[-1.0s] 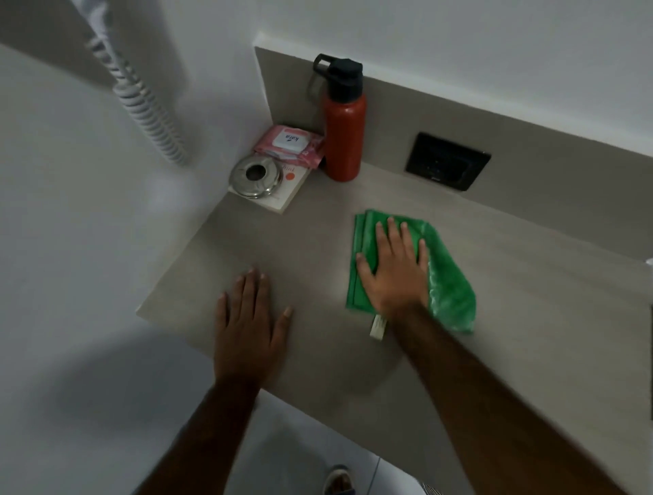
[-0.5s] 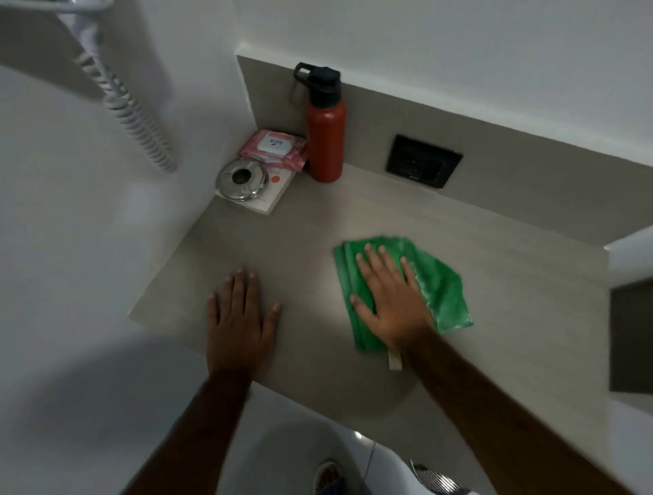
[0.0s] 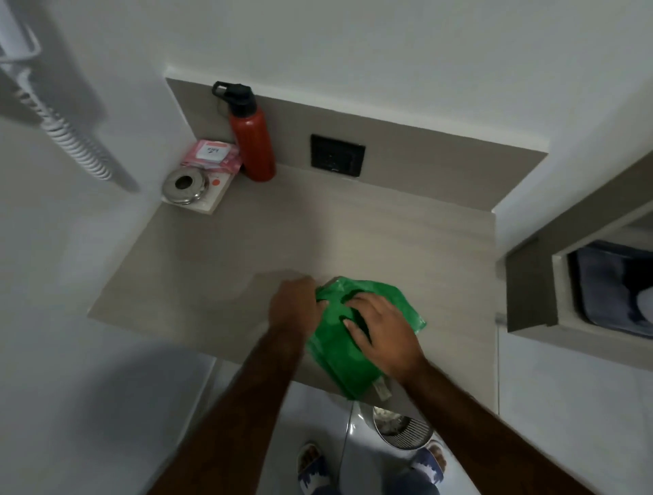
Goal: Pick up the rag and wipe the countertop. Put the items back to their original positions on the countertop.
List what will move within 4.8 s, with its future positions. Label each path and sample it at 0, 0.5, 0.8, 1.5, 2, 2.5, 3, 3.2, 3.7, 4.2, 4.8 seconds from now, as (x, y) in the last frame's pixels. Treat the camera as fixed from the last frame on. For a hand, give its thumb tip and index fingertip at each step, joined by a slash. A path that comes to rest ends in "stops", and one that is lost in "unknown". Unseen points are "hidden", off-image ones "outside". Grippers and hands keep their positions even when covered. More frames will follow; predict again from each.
green cleaning rag: (357, 332) (397, 311) (483, 287) (606, 294) (601, 284) stops
red water bottle with black cap: (251, 136) (251, 136) (251, 136) (251, 136) (251, 136) (251, 136) (251, 136) (251, 136) (249, 131) (340, 175) (467, 173)
left hand: (326, 299)/(310, 288) (437, 297)/(443, 280) (541, 237)/(525, 220) outside (618, 271)/(630, 245) (478, 274)/(449, 233) (250, 257)/(209, 238) (228, 260)/(190, 243) (226, 262)/(191, 245) stops
right hand: (347, 318)/(348, 301) (407, 330)/(400, 302) (534, 291)/(506, 271) outside/(649, 316) (637, 317)/(643, 295) (480, 288)/(491, 246) (323, 258)/(337, 225) (281, 217)/(309, 194) (231, 153)/(263, 147) (314, 199)/(350, 190) (431, 193)/(468, 199)

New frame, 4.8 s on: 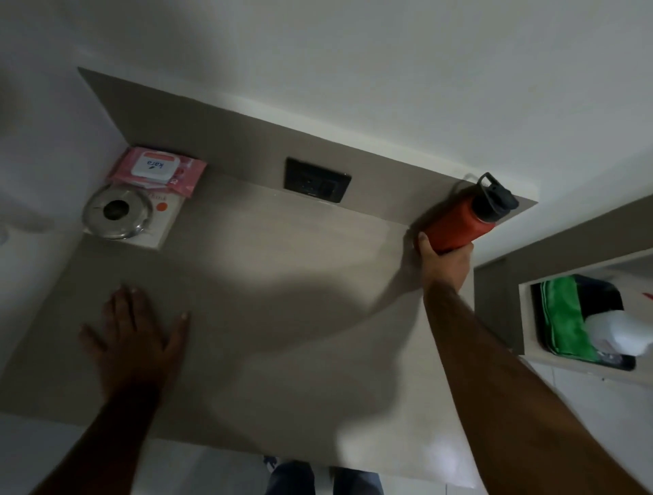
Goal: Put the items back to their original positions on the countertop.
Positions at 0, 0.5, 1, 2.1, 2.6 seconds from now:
red water bottle with black cap: (463, 220) (435, 229) stops
pink wet wipes pack: (158, 169) (158, 169) (153, 167) (264, 201) (264, 201)
round steel ashtray: (117, 212) (117, 212) (117, 212) (117, 213) (312, 257)
right hand: (420, 232)/(454, 236) (310, 258)/(330, 250) (161, 195)/(149, 158) (135, 231)/(113, 212) (317, 288)/(312, 265)

